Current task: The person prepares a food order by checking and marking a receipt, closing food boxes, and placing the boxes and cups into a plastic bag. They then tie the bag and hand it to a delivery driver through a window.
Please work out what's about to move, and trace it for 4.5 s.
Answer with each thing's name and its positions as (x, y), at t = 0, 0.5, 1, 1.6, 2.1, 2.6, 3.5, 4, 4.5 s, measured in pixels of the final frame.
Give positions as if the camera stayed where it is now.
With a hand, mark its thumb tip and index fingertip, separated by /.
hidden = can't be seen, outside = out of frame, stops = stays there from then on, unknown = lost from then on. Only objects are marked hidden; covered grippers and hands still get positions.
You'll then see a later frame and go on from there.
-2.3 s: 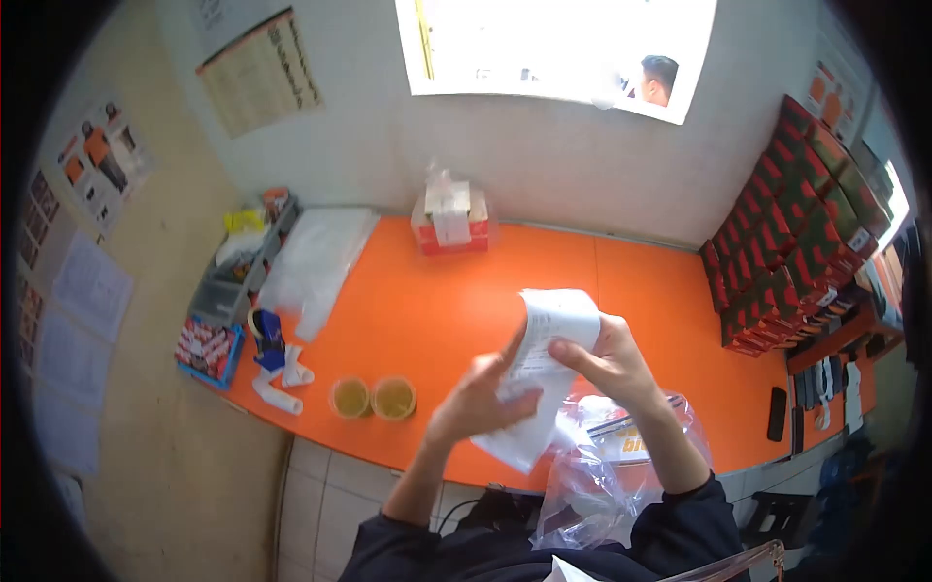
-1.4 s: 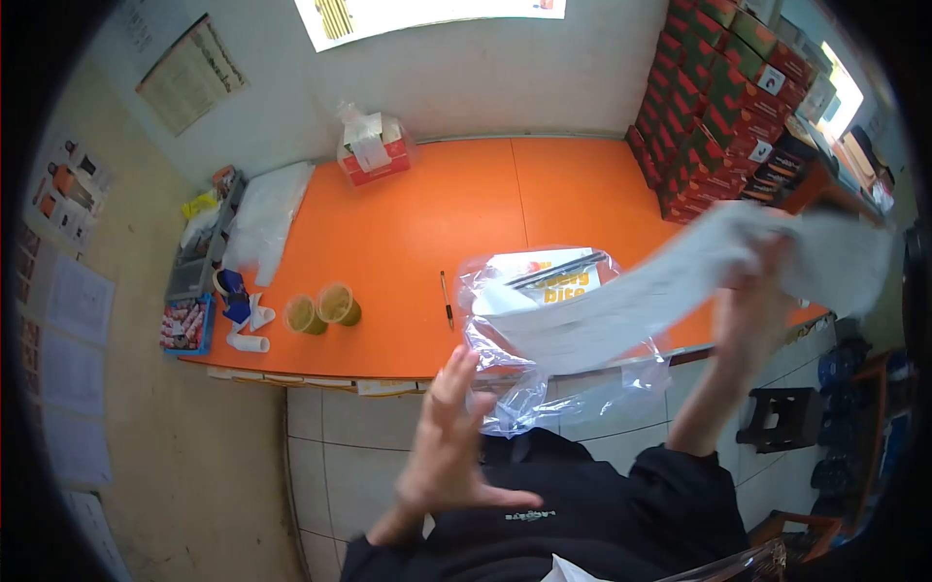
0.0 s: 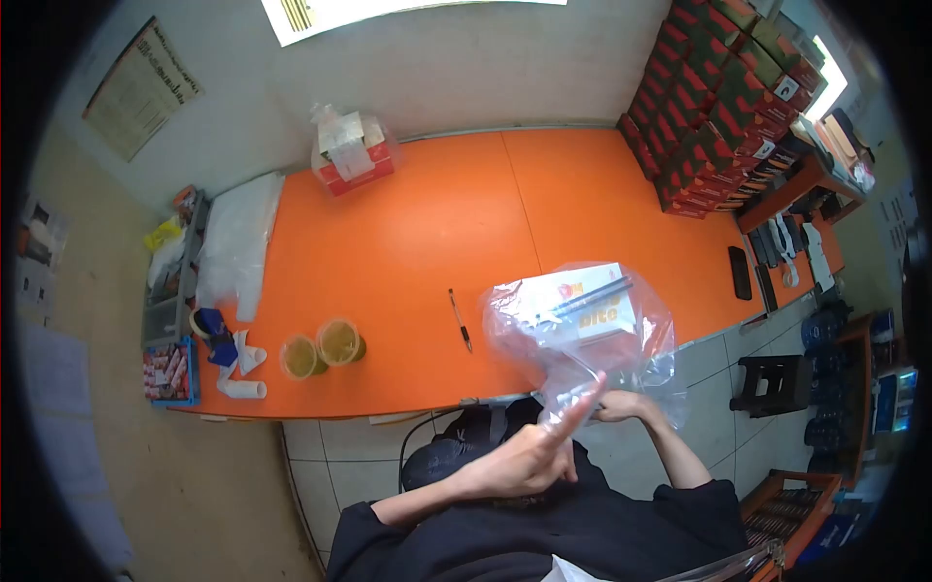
long white paper receipt: hidden (569, 311) (577, 315) (599, 251) (577, 267) (561, 262) (520, 384) hidden hidden
large clear plastic bag with food boxes: (575, 323) (574, 300) (575, 312) (592, 284) (568, 309) (563, 305) (562, 384) (287, 459) (236, 364)
left hand: (557, 456)/(578, 389) (544, 326)/(504, 266) (558, 318)/(579, 276) (643, 385)/(659, 300) (600, 322)/(606, 296) (597, 321)/(621, 282) (551, 466)/(540, 436) (249, 491)/(225, 471) (207, 381)/(197, 370)
right hand: (579, 415)/(574, 401) (573, 281)/(570, 283) (573, 260)/(576, 255) (658, 363)/(659, 332) (627, 315)/(657, 286) (608, 256)/(636, 232) (536, 392)/(556, 395) (230, 488)/(240, 475) (186, 382)/(193, 372)

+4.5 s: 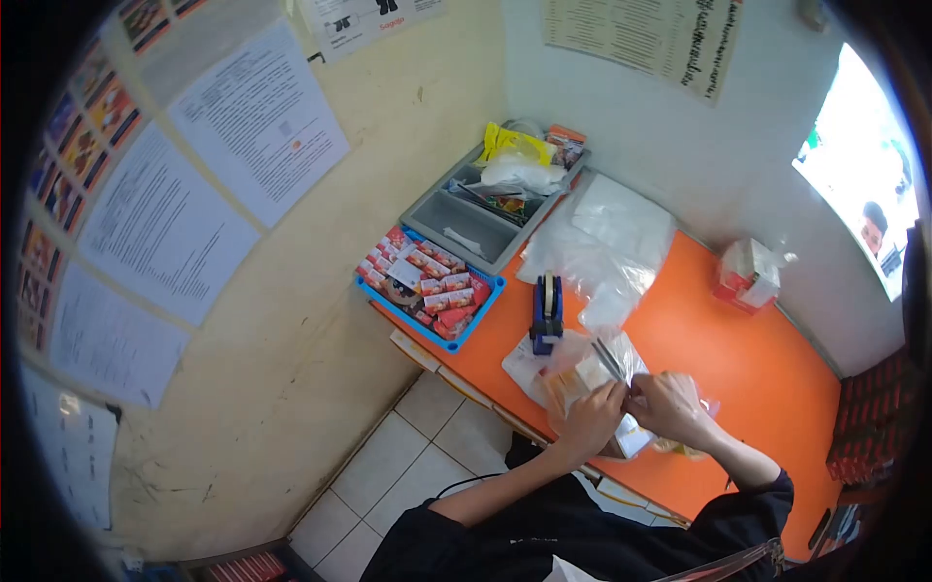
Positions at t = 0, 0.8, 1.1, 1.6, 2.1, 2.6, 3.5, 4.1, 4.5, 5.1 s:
large clear plastic bag with food boxes: (597, 386) (587, 393) (597, 400) (597, 391) (582, 380) (576, 385) (607, 396) (582, 374) stops
small clear plastic bag: hidden hidden hidden hidden hidden hidden hidden hidden (506, 165) (605, 73)
bluish pack of small plastic bags: (488, 188) (488, 188) (488, 188) (488, 188) (488, 188) (488, 188) (488, 188) (464, 172) (471, 166) (471, 177)
left hand: (620, 409)/(623, 392) (610, 385)/(618, 386) (615, 390)/(618, 388) (620, 378)/(627, 361) (624, 384)/(626, 379) (626, 383)/(627, 379) (572, 320)/(591, 299) (467, 154)/(469, 142) (490, 177)/(494, 145) (499, 181)/(496, 169)
right hand: (626, 407)/(638, 400) (490, 240)/(491, 239) (619, 228)/(615, 216) (596, 391)/(600, 401) (639, 392)/(636, 389) (637, 392)/(636, 389) (677, 323)/(674, 309) (494, 169)/(498, 168) (499, 162)/(502, 166) (599, 59)/(599, 64)

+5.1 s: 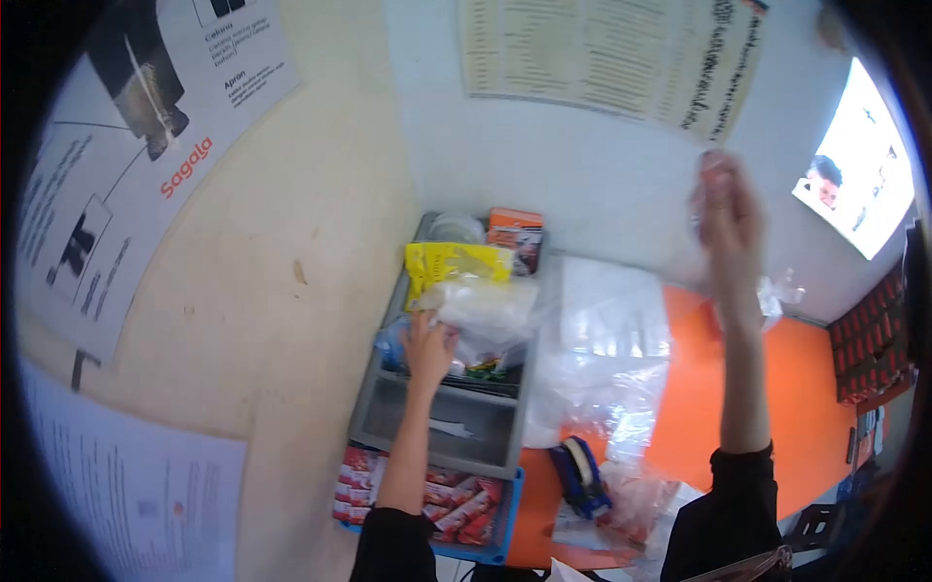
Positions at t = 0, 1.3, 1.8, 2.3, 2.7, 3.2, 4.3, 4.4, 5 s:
small clear plastic bag: (702, 218) (779, 558) (796, 518) (816, 524) (829, 512) (820, 460) (822, 463) (810, 495) (825, 546)
bluish pack of small plastic bags: (415, 340) (438, 341) stops
left hand: (459, 339)/(448, 322) (775, 571)/(781, 551) (800, 525)/(803, 512) (810, 532)/(811, 527) (816, 520)/(820, 509) (806, 462)/(804, 476) (817, 479)/(808, 480) (817, 491)/(812, 495) unknown
right hand: (690, 186)/(678, 187) (779, 567)/(780, 564) (792, 524)/(792, 525) (822, 528)/(823, 523) (833, 513)/(836, 503) (824, 442)/(811, 441) (822, 448)/(814, 456) (810, 478)/(803, 484) (835, 528)/(821, 543)

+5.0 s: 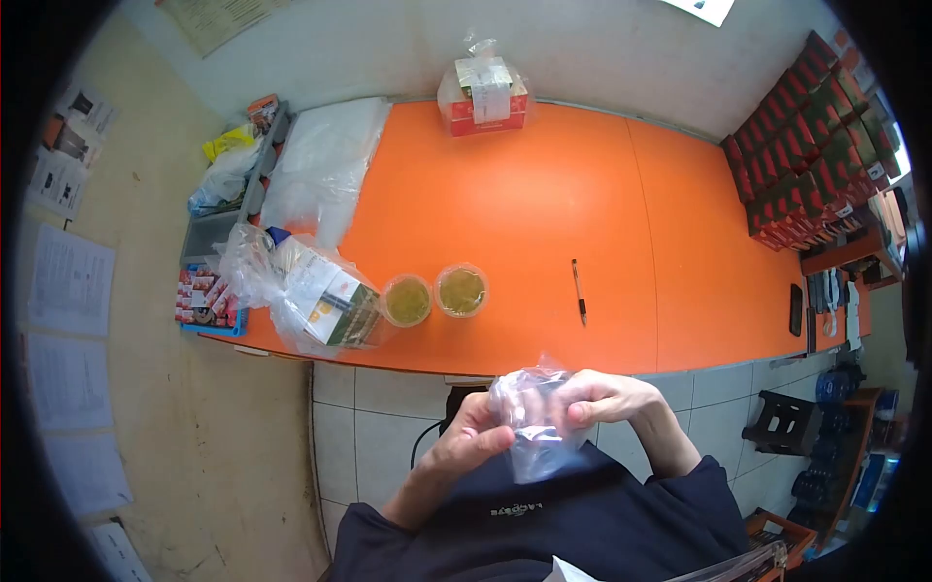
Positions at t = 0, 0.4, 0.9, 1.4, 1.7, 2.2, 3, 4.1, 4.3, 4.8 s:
sealed cup of green drink: (462, 291) (462, 291) (462, 291) (456, 288) (541, 238) (523, 306) (535, 270) (527, 295) (528, 310) (528, 288)
small clear plastic bag: (536, 419) (590, 424) (526, 430) (520, 363) (503, 307) (514, 298) (540, 263) (566, 293) (542, 313) (555, 267)
left hand: (523, 444)/(538, 437) (548, 464)/(558, 452) (517, 384)/(556, 398) (492, 355)/(484, 344) (484, 314)/(476, 297) (492, 294)/(487, 288) (530, 235)/(537, 233) (510, 290)/(530, 292) (523, 310)/(516, 266) (531, 255)/(522, 250)
right hand: (573, 385)/(563, 415) (622, 386)/(595, 423) (570, 461)/(566, 474) (471, 306)/(441, 251) (529, 255)/(524, 182) (521, 320)/(536, 273) (564, 275)/(560, 259) (518, 317)/(529, 270) (525, 334)/(524, 286) (496, 348)/(481, 322)

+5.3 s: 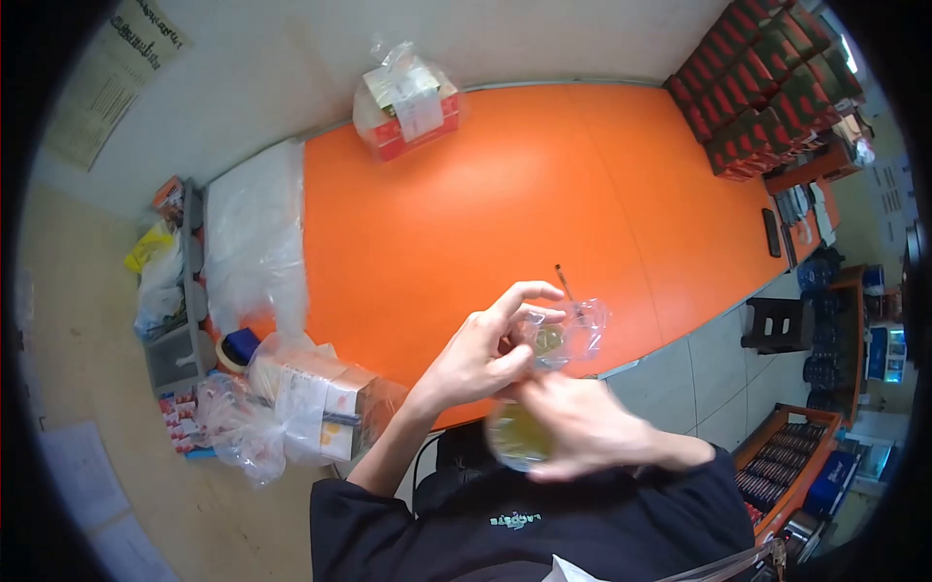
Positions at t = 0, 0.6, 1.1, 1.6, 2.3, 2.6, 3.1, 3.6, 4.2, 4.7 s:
sealed cup of green drink: (521, 434) (567, 357) (562, 356) (573, 346) hidden hidden hidden (572, 355) (566, 346) (561, 359)
small clear plastic bag: (565, 332) (561, 351) (568, 355) (583, 352) (580, 332) (606, 349) (593, 334) (580, 348) (572, 341) (563, 362)
left hand: (524, 347)/(548, 299) (558, 369)/(574, 333) (587, 387)/(565, 330) (536, 345)/(549, 314) (615, 356)/(618, 317) (613, 335)/(599, 334) (597, 354)/(584, 354) (584, 349)/(583, 340) (579, 369)/(592, 352) (508, 372)/(489, 346)
right hand: (528, 452)/(502, 389) (565, 374)/(584, 318) (607, 351)/(609, 340) (619, 370)/(624, 363) (628, 379)/(621, 370) (608, 343)/(613, 333) (591, 348)/(617, 362) (588, 337)/(600, 342) (583, 368)/(619, 365) (609, 321)/(608, 336)

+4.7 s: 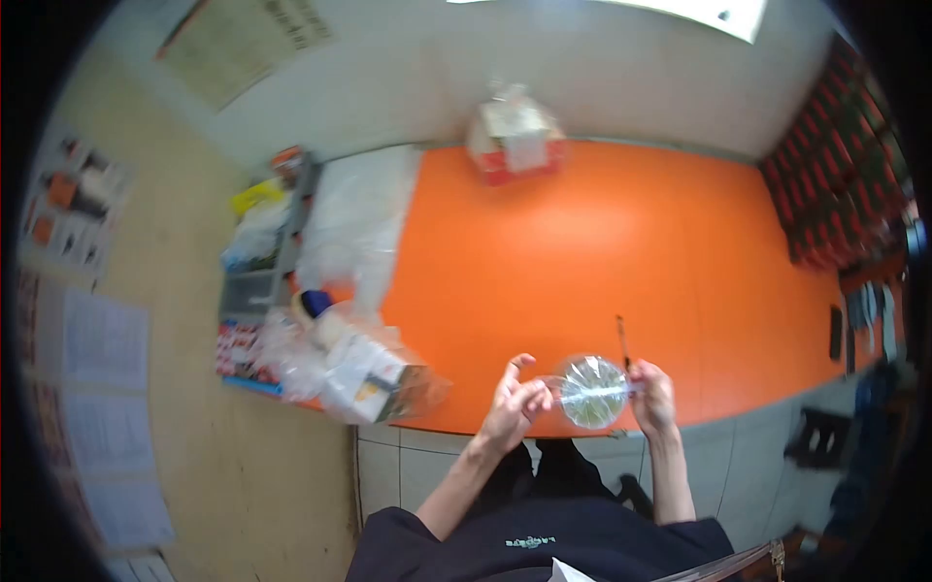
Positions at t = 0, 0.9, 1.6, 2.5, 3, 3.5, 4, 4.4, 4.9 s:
long white paper receipt: (357, 371) hidden hidden hidden hidden hidden hidden (394, 355) (401, 354)
large clear plastic bag with food boxes: (354, 370) (348, 376) (406, 366) (393, 364) (385, 373) (380, 377) (375, 382) (390, 363) (393, 365)
sealed cup of green drink: (591, 391) (227, 432) hidden (280, 364) (278, 377) (305, 375) (298, 358) (282, 338) (286, 343)
small clear plastic bag: (591, 391) (227, 427) (305, 366) (281, 365) (278, 377) (305, 375) (298, 358) (283, 339) (286, 345)
left hand: (538, 382)/(530, 356) (225, 413)/(229, 395) (318, 369)/(316, 361) (325, 394)/(307, 354) (311, 408)/(304, 365) (299, 387)/(318, 380) (298, 348)/(314, 363) (287, 345)/(307, 349) (289, 373)/(306, 367)
right hand: (644, 367)/(641, 383) (294, 369)/(289, 333) (369, 380)/(354, 359) (310, 376)/(293, 344) (307, 363)/(293, 332) (277, 304)/(278, 294) (219, 279)/(219, 277) (319, 383)/(321, 387) (312, 390)/(318, 391)

